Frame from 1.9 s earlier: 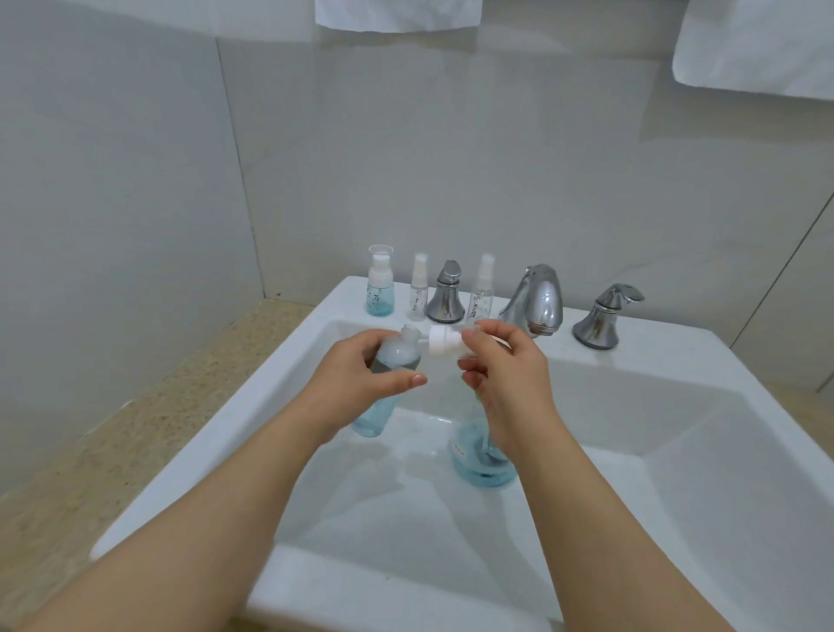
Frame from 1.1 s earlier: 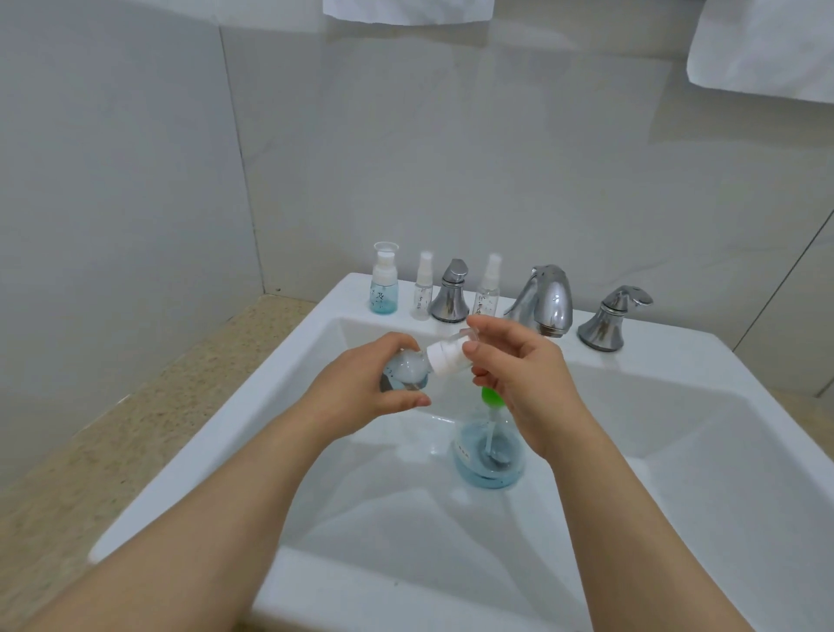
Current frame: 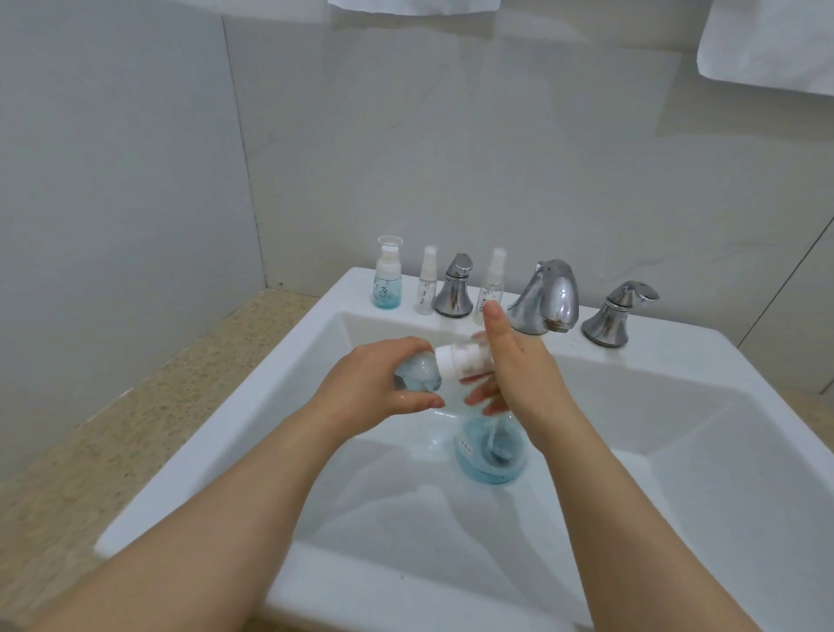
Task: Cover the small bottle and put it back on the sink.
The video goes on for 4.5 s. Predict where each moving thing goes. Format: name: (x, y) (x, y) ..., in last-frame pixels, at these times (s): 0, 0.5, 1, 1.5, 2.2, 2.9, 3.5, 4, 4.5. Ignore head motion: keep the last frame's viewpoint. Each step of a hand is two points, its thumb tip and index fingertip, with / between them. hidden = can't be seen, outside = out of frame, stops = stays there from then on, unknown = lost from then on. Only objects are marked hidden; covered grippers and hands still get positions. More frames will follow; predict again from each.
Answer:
tall clear bottle of blue liquid: (409, 375) (408, 376) (407, 384) (396, 409) (400, 423) (395, 406) (364, 345) (346, 259) (353, 269)
wide white pump cap: (463, 360) (455, 351) (455, 368) (458, 357) (458, 357) (453, 348) (386, 277) (340, 196) (353, 212)
small clear spray bottle: (426, 295) (426, 295) (426, 295) (426, 295) (426, 295) (426, 295) (426, 295) (426, 295) (419, 320)
small white spray cap: (430, 261) (430, 261) (430, 261) (430, 261) (430, 261) (430, 261) (430, 261) (430, 261) (433, 291)
left hand: (446, 399)/(436, 352) (448, 394)/(441, 350) (449, 407)/(442, 373) (453, 406)/(448, 386) (452, 412)/(447, 404) (451, 405)/(436, 391) (407, 313)/(371, 296) (362, 228)/(344, 215) (367, 246)/(350, 220)
right hand: (474, 308)/(458, 351) (451, 341)/(458, 312) (449, 339)/(451, 336) (439, 360)/(449, 328) (429, 359)/(447, 336) (428, 356)/(445, 332) (437, 297)/(437, 286) (441, 219)/(425, 219) (435, 254)/(414, 234)

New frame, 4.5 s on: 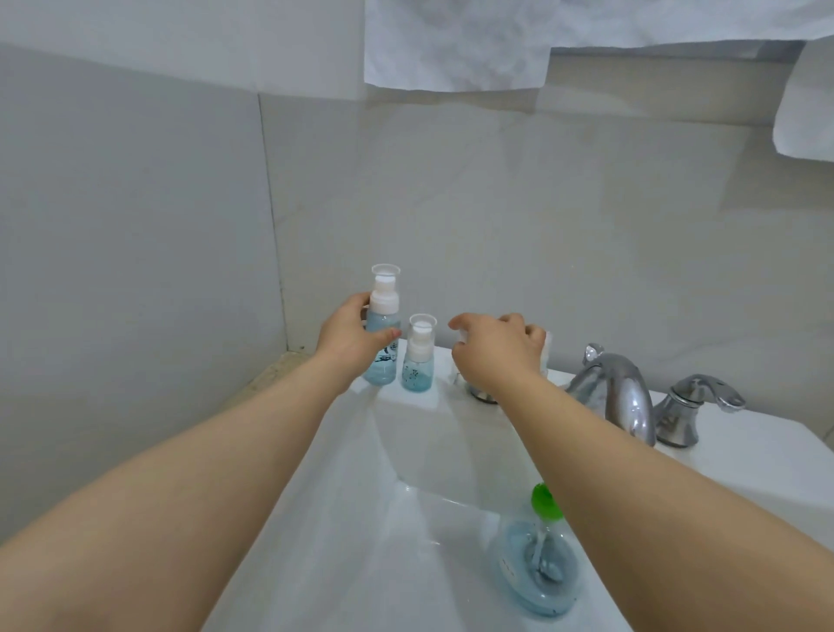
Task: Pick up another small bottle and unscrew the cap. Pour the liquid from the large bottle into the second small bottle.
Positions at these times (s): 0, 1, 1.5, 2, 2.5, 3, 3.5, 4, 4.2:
small clear spray bottle: (453, 409) (438, 496) (425, 497) (420, 497) (409, 484) (406, 484) (444, 461) (466, 459) (471, 461)
small white spray cap: (472, 381) (489, 501) (483, 503) (477, 508) (475, 500) (437, 626) (475, 605) stops
large clear bottle with green pump: (541, 558) (541, 558) (541, 558) (541, 558) (541, 558) (541, 558) (541, 558) (522, 547) (515, 546)
left hand: (398, 326)/(380, 295) (457, 510)/(455, 481) (451, 512)/(445, 507) (454, 514)/(447, 500) (437, 492)/(428, 479) (420, 492)/(411, 485) (465, 479)/(454, 449) (493, 481)/(484, 459) (497, 484)/(492, 456)
right hand: (474, 338)/(449, 312) (453, 470)/(471, 503) (439, 481)/(451, 491) (443, 494)/(449, 487) (470, 491)/(479, 491) (427, 617)/(427, 589) (568, 465)/(559, 478) (531, 458)/(527, 459) (529, 453)/(524, 459)

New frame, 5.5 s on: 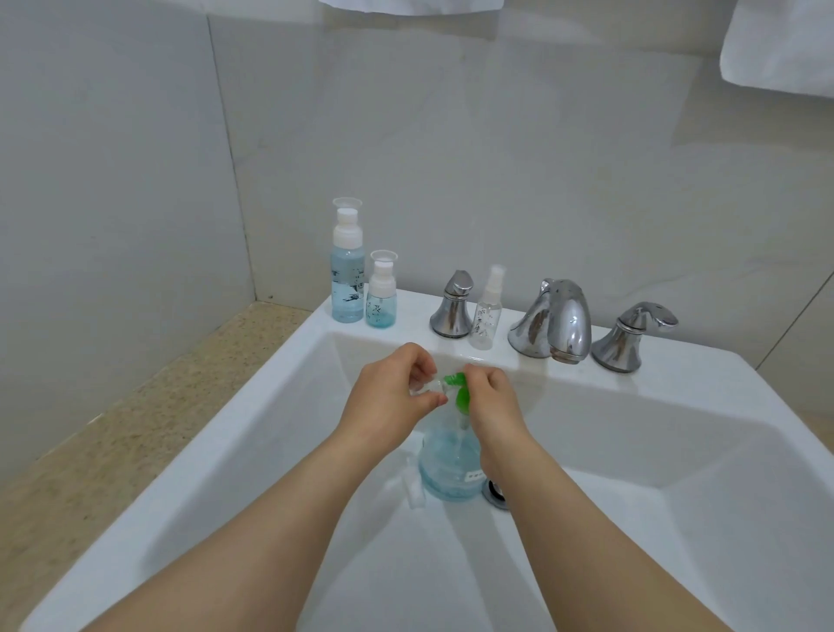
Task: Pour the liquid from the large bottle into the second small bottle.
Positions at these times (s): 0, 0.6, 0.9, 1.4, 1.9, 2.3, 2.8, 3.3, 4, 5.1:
large clear bottle with green pump: (453, 456) (459, 458) (454, 459) (456, 458) (455, 458) (453, 457) (450, 463) (453, 495) (454, 493) (458, 489)
left hand: (448, 392)/(435, 370) (451, 390)/(437, 364) (449, 394)/(440, 370) (448, 392)/(439, 366) (446, 397)/(439, 371) (446, 393)/(441, 368) (443, 397)/(439, 370) (442, 413)/(445, 386) (443, 409)/(446, 384) (448, 404)/(444, 375)
right hand: (465, 367)/(459, 373) (469, 349)/(458, 372) (466, 358)/(452, 378) (463, 353)/(447, 385) (470, 370)/(451, 390) (461, 356)/(447, 394) (473, 364)/(448, 400) (469, 394)/(454, 420) (462, 392)/(453, 393) (483, 375)/(470, 376)

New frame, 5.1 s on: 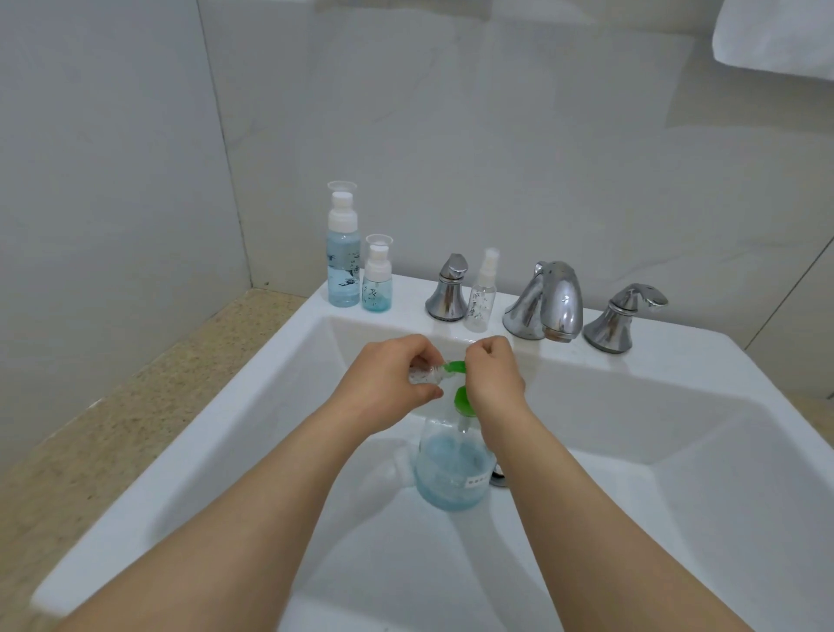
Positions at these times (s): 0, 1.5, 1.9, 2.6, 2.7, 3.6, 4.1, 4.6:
left hand: (444, 384)/(440, 356) (441, 394)/(440, 369) (441, 394)/(439, 367) (445, 393)/(442, 364) (446, 391)/(442, 363) (443, 393)/(443, 364) stops

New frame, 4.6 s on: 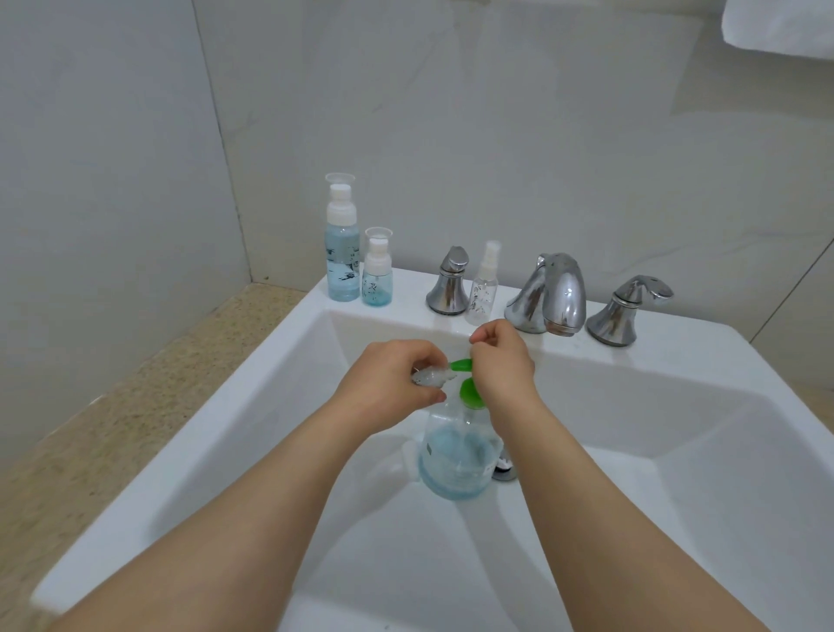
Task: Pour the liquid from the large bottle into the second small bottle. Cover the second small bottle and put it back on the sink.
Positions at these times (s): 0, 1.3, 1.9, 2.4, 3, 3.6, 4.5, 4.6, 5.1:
small clear spray bottle: (427, 377) (430, 374) (430, 376) (429, 376) (430, 373) (402, 380) (357, 382) (359, 381) (390, 383)
small white spray cap: (410, 465) (410, 465) (410, 465) (410, 465) (410, 465) (410, 465) (440, 397) (443, 388) (462, 344)
left hand: (446, 393)/(447, 364) (449, 391)/(451, 361) (449, 394)/(449, 367) (446, 393)/(448, 364) (448, 389)/(450, 359) (422, 396)/(425, 369) (379, 379)/(375, 353) (380, 380)/(376, 354) (410, 395)/(409, 364)
right hand: (484, 357)/(467, 341) (482, 350)/(462, 345) (486, 348)/(467, 346) (486, 346)/(470, 345) (484, 348)/(464, 345) (479, 297)/(472, 306) (399, 477)/(388, 460) (376, 467)/(378, 457) (477, 320)/(460, 343)

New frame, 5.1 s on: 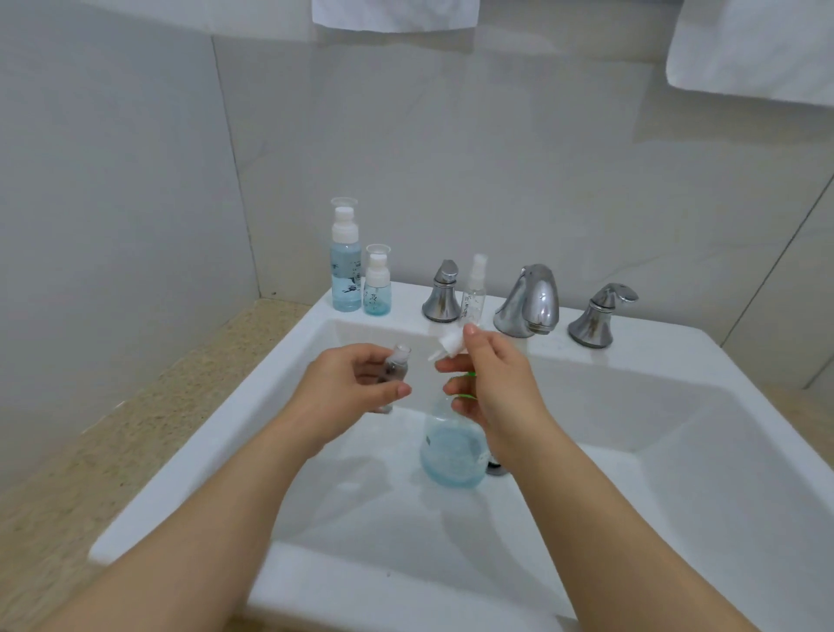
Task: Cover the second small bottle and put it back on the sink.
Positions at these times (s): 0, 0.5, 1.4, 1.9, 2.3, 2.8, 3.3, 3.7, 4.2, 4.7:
small clear spray bottle: (390, 378) (396, 365) (396, 377) (397, 381) (401, 380) (399, 379) (406, 370) (385, 314) (417, 303) (408, 297)
small white spray cap: (452, 341) (459, 340) (438, 373) (436, 376) (444, 379) (437, 374) (447, 357) (378, 274) (415, 271) (408, 266)
left hand: (408, 388)/(406, 360) (417, 375)/(426, 353) (417, 388)/(422, 358) (419, 390)/(424, 358) (424, 392)/(429, 358) (418, 387)/(423, 354) (424, 380)/(426, 360) (396, 303)/(380, 295) (422, 297)/(409, 289) (403, 304)/(396, 300)
right hand: (464, 320)/(450, 340) (463, 333)/(457, 334) (439, 365)/(441, 369) (435, 363)/(440, 379) (439, 343)/(437, 378) (421, 361)/(434, 373) (421, 345)/(431, 366) (485, 330)/(475, 336) (484, 343)/(476, 363) (483, 345)/(476, 367)

